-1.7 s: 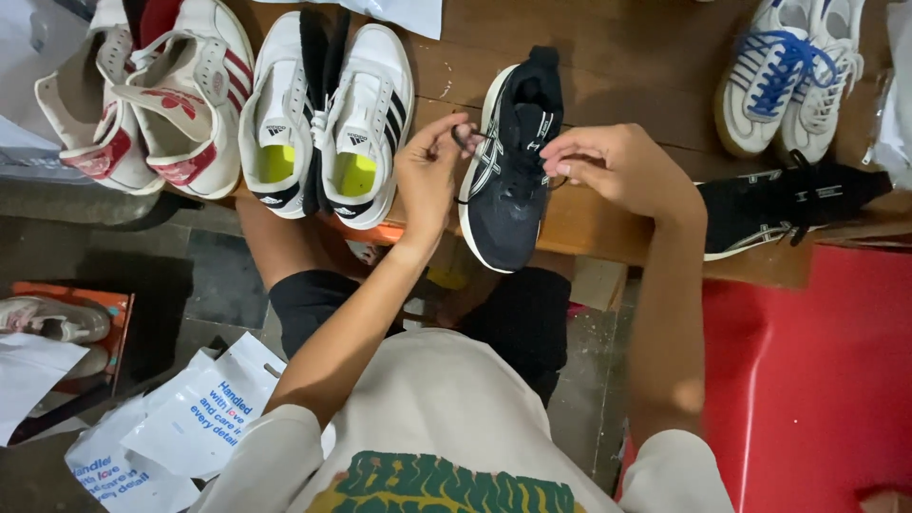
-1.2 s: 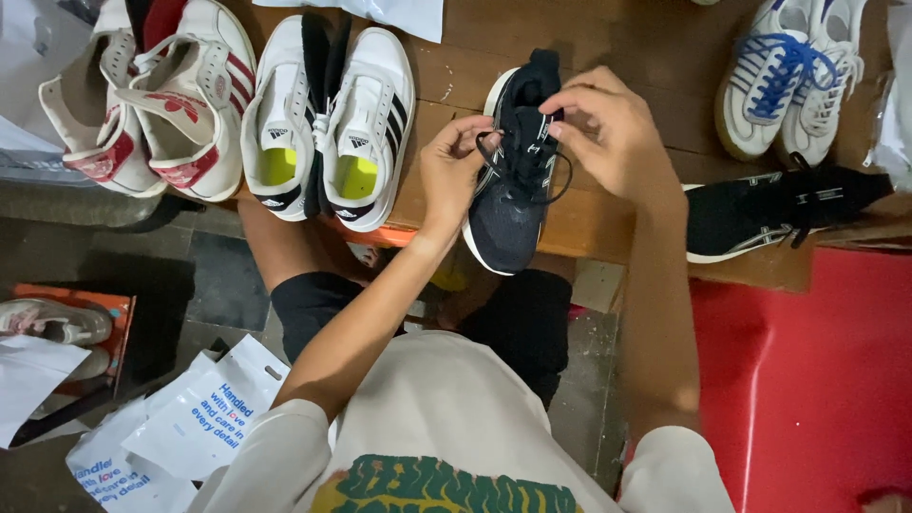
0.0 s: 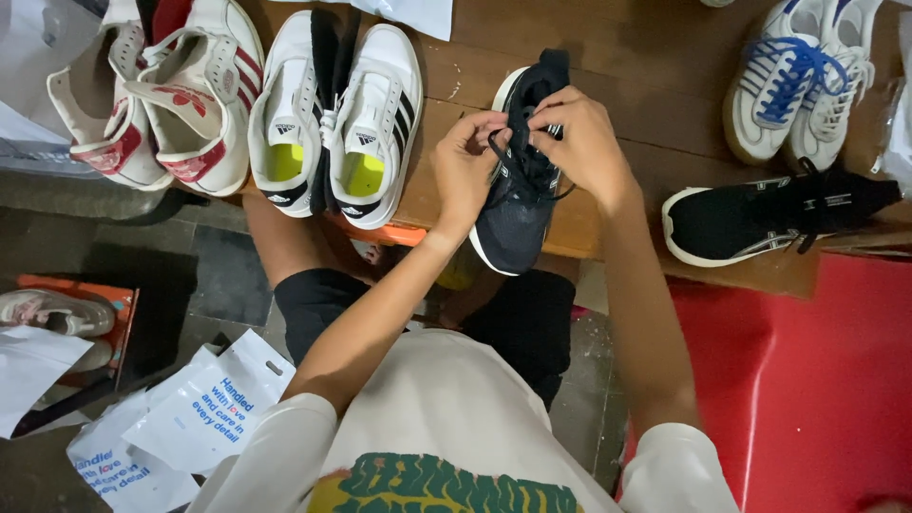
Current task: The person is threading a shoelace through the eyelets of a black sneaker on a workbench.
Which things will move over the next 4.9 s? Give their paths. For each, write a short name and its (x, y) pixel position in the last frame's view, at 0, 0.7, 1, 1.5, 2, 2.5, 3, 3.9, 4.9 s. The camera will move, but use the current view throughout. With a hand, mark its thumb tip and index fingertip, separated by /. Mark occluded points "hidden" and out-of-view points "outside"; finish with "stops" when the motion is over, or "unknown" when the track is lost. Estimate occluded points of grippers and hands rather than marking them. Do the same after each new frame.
black shoelace: (522, 171) (522, 171) (526, 170) (528, 164) (509, 161) (510, 159) (511, 157) (606, 137) (584, 124)
left hand: (508, 131)/(506, 117) (505, 132)/(506, 119) (481, 151)/(516, 116) (498, 136)/(520, 123) (522, 133)/(528, 112) (525, 135)/(527, 120) (522, 133)/(519, 125) (505, 125)/(528, 113) (549, 119)/(518, 130)
right hand: (531, 135)/(523, 127) (531, 136)/(523, 128) (530, 135)/(523, 126) (530, 135)/(522, 123) (528, 135)/(521, 126) (528, 135)/(521, 127) (551, 112)/(546, 119) (836, 144)/(842, 139) (804, 83)/(801, 85)

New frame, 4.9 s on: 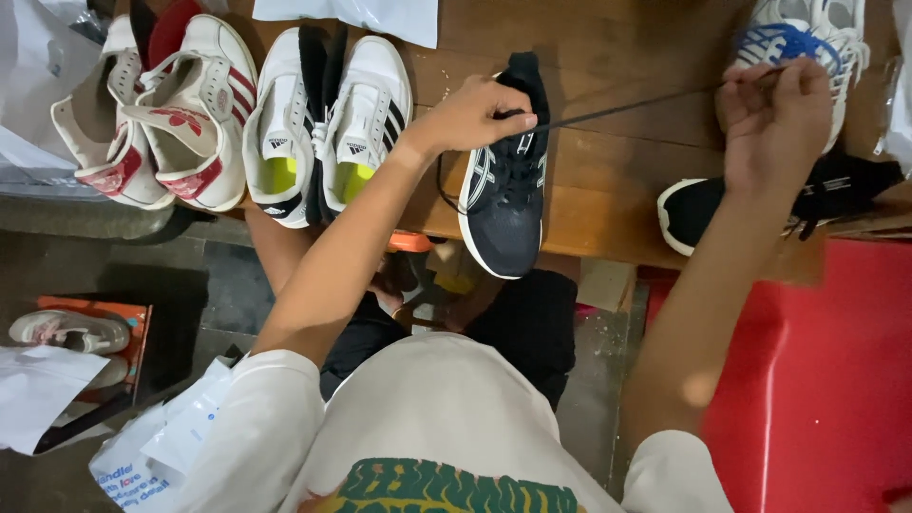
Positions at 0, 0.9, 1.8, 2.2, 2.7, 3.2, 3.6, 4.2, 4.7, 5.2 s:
black shoelace: (570, 121) (553, 112) (502, 183) (547, 154) (591, 141) (617, 146) (566, 136) (522, 171) (545, 171) (531, 165)
left hand: (535, 118)/(505, 131) (558, 122)/(558, 123) (435, 59)/(415, 37) (510, 145)/(525, 141) (538, 160)/(539, 157) (605, 159)/(592, 166) (545, 142)/(536, 155) (483, 197)/(487, 199) (546, 135)/(531, 134) (530, 135)/(532, 138)
right hand: (788, 67)/(785, 69) outside (534, 196)/(528, 196) (640, 147)/(652, 152) (728, 114)/(741, 113) (695, 109)/(709, 101) (666, 98)/(684, 76) (577, 148)/(560, 140) (558, 161)/(556, 158) (555, 144)/(559, 142)

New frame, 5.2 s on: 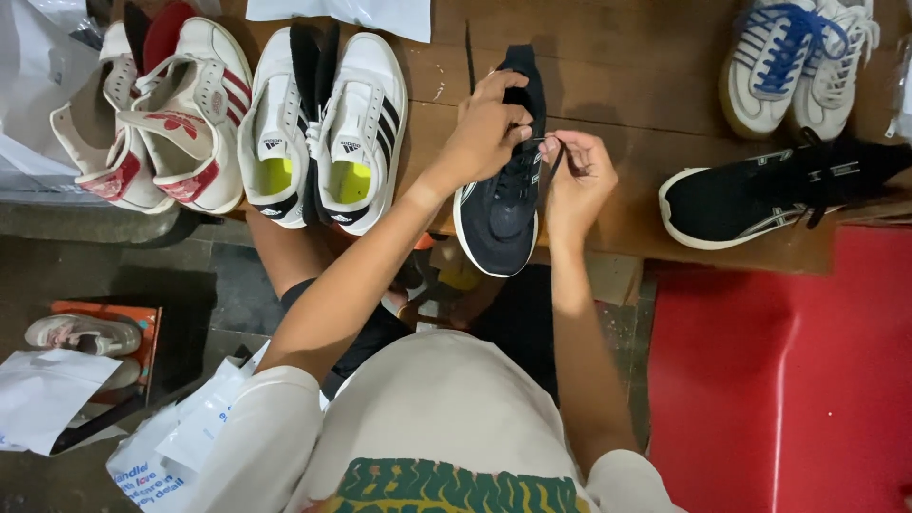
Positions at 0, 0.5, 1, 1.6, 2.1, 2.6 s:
black shoelace: (527, 160) (533, 168) (545, 206) (709, 65) (503, 163) (453, 137)
left hand: (527, 130)/(530, 133) (535, 136)/(537, 133) (500, 108)/(520, 113) (686, 95)/(688, 81) outside/(530, 20) (365, 45)/(377, 37)
right hand: (551, 138)/(555, 136) (559, 140)/(560, 139) (620, 149)/(616, 146) (751, 21)/(725, 37) (590, 82)/(593, 66) (512, 138)/(519, 138)

